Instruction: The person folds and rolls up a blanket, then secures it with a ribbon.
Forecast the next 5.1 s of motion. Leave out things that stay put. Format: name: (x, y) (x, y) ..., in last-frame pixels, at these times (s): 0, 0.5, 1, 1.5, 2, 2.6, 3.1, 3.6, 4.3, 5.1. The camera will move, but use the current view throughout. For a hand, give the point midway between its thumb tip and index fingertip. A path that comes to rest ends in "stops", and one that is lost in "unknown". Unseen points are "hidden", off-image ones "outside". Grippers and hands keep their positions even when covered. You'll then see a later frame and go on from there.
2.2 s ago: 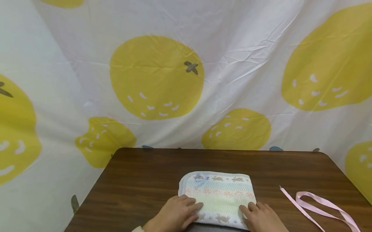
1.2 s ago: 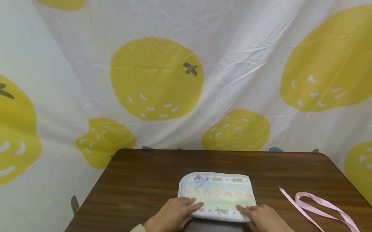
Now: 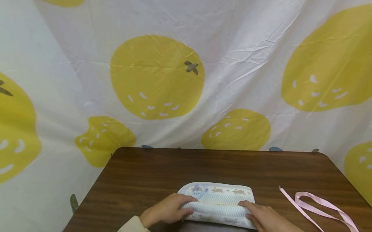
left hand: (198, 202) (197, 194) (202, 199) (201, 202) (201, 200) (201, 205) (201, 197) (201, 187) (208, 196) (207, 196)
right hand: (240, 205) (240, 199) (235, 206) (239, 205) (240, 203) (241, 208) (239, 203) (238, 193) (235, 200) (235, 200)

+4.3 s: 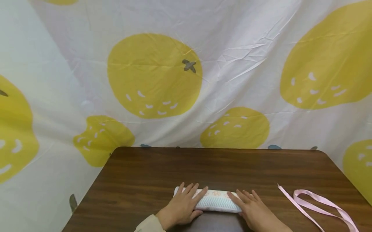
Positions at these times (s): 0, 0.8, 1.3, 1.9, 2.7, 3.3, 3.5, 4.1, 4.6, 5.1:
white patterned blanket: (216, 200) (216, 201) (216, 200) (217, 191) (217, 171) stops
left hand: (207, 194) (206, 195) (205, 194) (203, 184) (203, 167) (209, 168) stops
right hand: (234, 198) (234, 198) (234, 197) (235, 186) (232, 166) (232, 170) (230, 171) (234, 170) (250, 170) (281, 175)

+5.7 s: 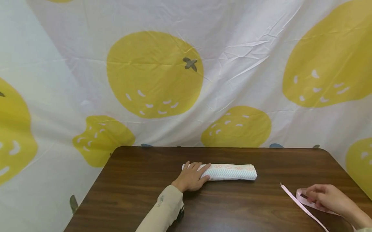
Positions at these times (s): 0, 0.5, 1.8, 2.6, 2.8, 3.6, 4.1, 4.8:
pink ribbon: (312, 204) (305, 204) (277, 213) (257, 208) (248, 202) (223, 198) (223, 201) (222, 204)
left hand: (211, 167) (211, 167) (222, 169) (224, 197) (216, 197) (176, 192) (162, 193) (147, 194)
right hand: (300, 188) (292, 191) (251, 191) (238, 194) (241, 194) (267, 197) (283, 199) (293, 199)

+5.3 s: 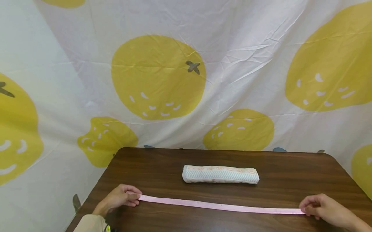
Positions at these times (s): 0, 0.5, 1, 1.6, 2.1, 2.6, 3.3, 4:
left hand: (146, 192) (142, 180) (152, 170) (181, 164) (199, 161) (208, 169) (206, 170) (204, 168)
right hand: (298, 205) (297, 201) (282, 192) (252, 174) (238, 169) (234, 171) stops

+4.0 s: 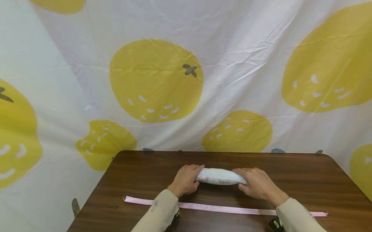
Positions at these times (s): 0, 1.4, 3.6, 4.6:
white patterned blanket: (220, 177) (221, 197) (223, 203) (223, 204)
left hand: (203, 170) (216, 173) (224, 183) (218, 180)
right hand: (235, 174) (215, 218) (222, 230) (267, 198)

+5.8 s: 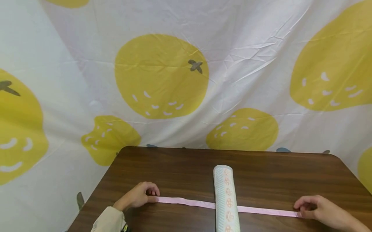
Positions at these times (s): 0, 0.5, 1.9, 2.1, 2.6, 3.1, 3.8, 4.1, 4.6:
pink ribbon: (239, 209) (239, 209) (213, 206) (210, 206) (196, 202) (213, 205) (195, 200) (180, 195) (172, 190)
left hand: (163, 193) (161, 194) (162, 191) (162, 190) (162, 190) (162, 190) (161, 188) (161, 184) (165, 181)
right hand: (293, 206) (295, 209) (228, 200) (214, 203) (199, 212) (193, 223) (188, 215) (185, 198) (172, 183)

